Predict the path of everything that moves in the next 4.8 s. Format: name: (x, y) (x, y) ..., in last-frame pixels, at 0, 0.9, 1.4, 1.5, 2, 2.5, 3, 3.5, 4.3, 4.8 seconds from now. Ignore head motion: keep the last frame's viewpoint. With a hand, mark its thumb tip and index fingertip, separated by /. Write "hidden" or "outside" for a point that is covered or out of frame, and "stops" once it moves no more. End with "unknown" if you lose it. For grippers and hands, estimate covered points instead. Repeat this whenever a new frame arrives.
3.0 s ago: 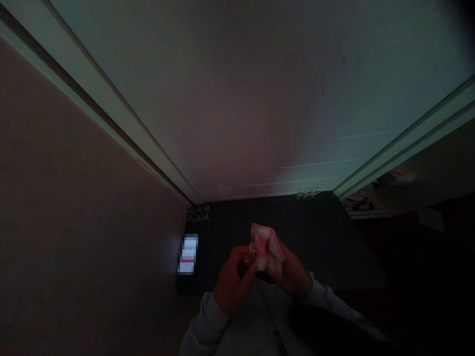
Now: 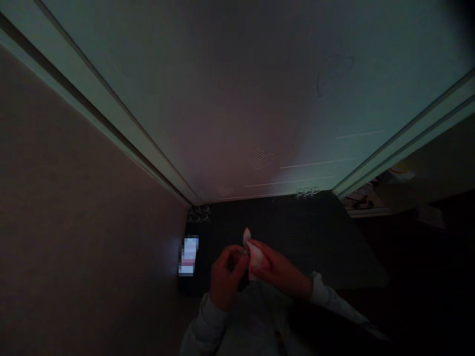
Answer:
pink and white striped cloth: (255, 256) (270, 235) (257, 238) (258, 238) (260, 240) (266, 244) (268, 246) (266, 244) stops
small clear glass: (244, 253) (246, 252) (255, 256) (257, 259) (243, 248) (248, 252) (253, 255) (258, 257) (266, 260) (257, 257)
left hand: (245, 256)/(245, 252) (243, 259)/(242, 249) (256, 265)/(256, 254) (259, 268)/(259, 260) (243, 257)/(241, 244) (261, 281)/(265, 270) (254, 262)/(255, 250) (274, 287)/(280, 271) (272, 282)/(274, 270) (258, 264)/(258, 253)
right hand: (253, 268)/(247, 242) (283, 231)/(274, 235) (272, 241)/(259, 236) (273, 241)/(259, 235) (272, 238)/(259, 235) (279, 234)/(270, 233) (272, 234)/(262, 231) (271, 231)/(264, 230) (273, 229)/(268, 233) (280, 224)/(268, 220)

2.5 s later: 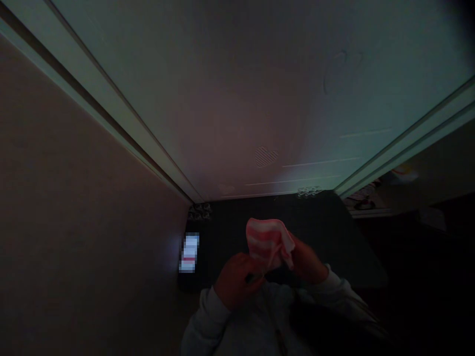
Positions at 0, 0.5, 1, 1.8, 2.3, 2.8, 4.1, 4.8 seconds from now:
small clear glass: (250, 250) (255, 253) (260, 256) (268, 259) (258, 255) (252, 247) (262, 257) (262, 261)
left hand: (263, 279)/(266, 269) (256, 260)/(257, 248) (276, 286)/(283, 270) (274, 280)/(276, 269) (259, 262)/(260, 251) (253, 251)/(250, 242) (267, 268)/(266, 252) (268, 271)/(268, 258)
right hand: (281, 232)/(272, 231) (275, 232)/(264, 229) (273, 229)/(267, 228) (276, 227)/(271, 231) (283, 222)/(271, 218) (267, 240)/(265, 238) (265, 236)/(260, 243) (262, 240)/(264, 241)

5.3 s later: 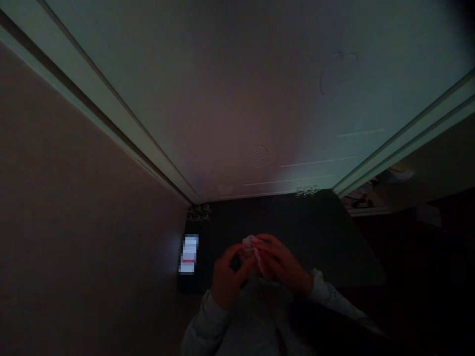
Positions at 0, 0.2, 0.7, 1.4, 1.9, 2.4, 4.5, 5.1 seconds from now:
pink and white striped cloth: (257, 253) (255, 251) (256, 245) (267, 266) (275, 274) hidden hidden (252, 244)
small clear glass: (249, 253) (249, 252) (256, 254) (261, 263) (266, 266) (263, 258) (251, 245) (252, 245)
left hand: (251, 259)/(249, 249) (249, 259)/(248, 249) (260, 265)/(259, 250) (266, 271)/(266, 256) (266, 275)/(271, 262) (262, 268)/(264, 256) (250, 250)/(244, 244) (250, 255)/(253, 242)
right hand: (261, 253)/(250, 245) (260, 256)/(249, 246) (265, 238)/(254, 237) (261, 239)/(257, 252) (264, 266)/(257, 260) unknown

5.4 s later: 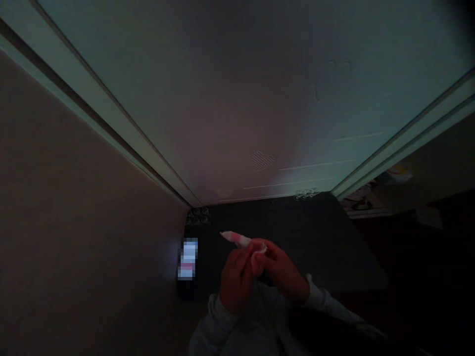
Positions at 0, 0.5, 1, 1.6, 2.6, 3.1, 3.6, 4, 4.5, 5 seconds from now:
pink and white striped cloth: (252, 251) (256, 259) (254, 261) (254, 260) (260, 264) (264, 257) (264, 252) (256, 250) (261, 257) (266, 265)
left hand: (250, 260)/(257, 246) (251, 264)/(245, 245) (253, 267)/(252, 255) (251, 263)/(253, 269) (253, 258)/(253, 253) (237, 259)/(237, 251) (252, 266)/(258, 261) (256, 258)/(261, 254) (249, 260)/(252, 259) (255, 264)/(255, 263)
right hand: (256, 256)/(253, 243) (253, 262)/(251, 253) (254, 266)/(246, 254) (255, 263)/(245, 247) (257, 269)/(252, 255) (266, 243)/(258, 241) (274, 237)/(262, 235) (261, 249)/(250, 242) unknown

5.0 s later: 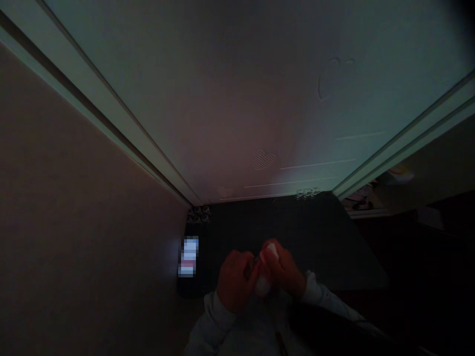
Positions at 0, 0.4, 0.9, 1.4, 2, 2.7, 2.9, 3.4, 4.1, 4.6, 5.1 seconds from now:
pink and white striped cloth: (267, 263) (268, 259) (264, 252) (256, 250) (266, 276) (260, 247) (265, 248) (264, 253) (264, 253) (254, 252) (254, 255)
left hand: (256, 263)/(256, 261) (263, 269)/(261, 258) (256, 258)/(257, 254) (257, 260)/(257, 253) (261, 271)/(259, 260) (262, 267)/(255, 262) (255, 262)/(247, 257) (257, 262)/(252, 254) (255, 256)/(259, 256) (247, 251)/(248, 244) (250, 256)/(243, 241)
right hand: (263, 248)/(263, 256) (273, 240)/(267, 253) (276, 241)/(267, 239) (264, 245)/(263, 236) (258, 249)/(259, 260) (269, 238)/(264, 239) (272, 239)/(270, 241) (264, 248)/(264, 243) (262, 253)/(263, 249) (256, 262)/(247, 251) (258, 261)/(246, 250)

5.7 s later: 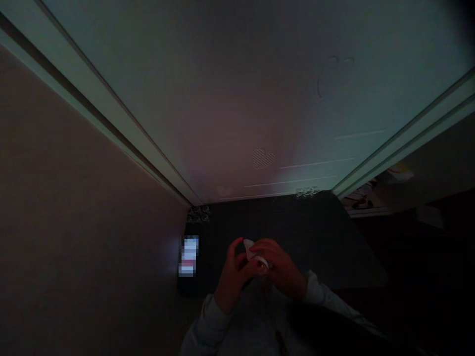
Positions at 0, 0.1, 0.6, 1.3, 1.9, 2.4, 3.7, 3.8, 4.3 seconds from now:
small clear glass: (260, 265) (260, 264) (257, 260) (257, 261) (255, 261) (254, 259) (257, 262) (255, 262) (260, 254)
left hand: (256, 261)/(243, 240) (255, 257)/(244, 240) (251, 250)/(245, 239) (253, 253)/(242, 239) (250, 252)/(243, 241) (245, 248)/(244, 242) (247, 253)/(245, 237) (248, 255)/(243, 237) (249, 263)/(237, 235)
right hand: (253, 266)/(247, 259) (255, 264)/(246, 256) (261, 265)/(250, 250) (257, 267)/(250, 254) (258, 268)/(249, 247) (255, 265)/(245, 252) (253, 270)/(246, 253) (252, 270)/(245, 256) (255, 264)/(253, 251)

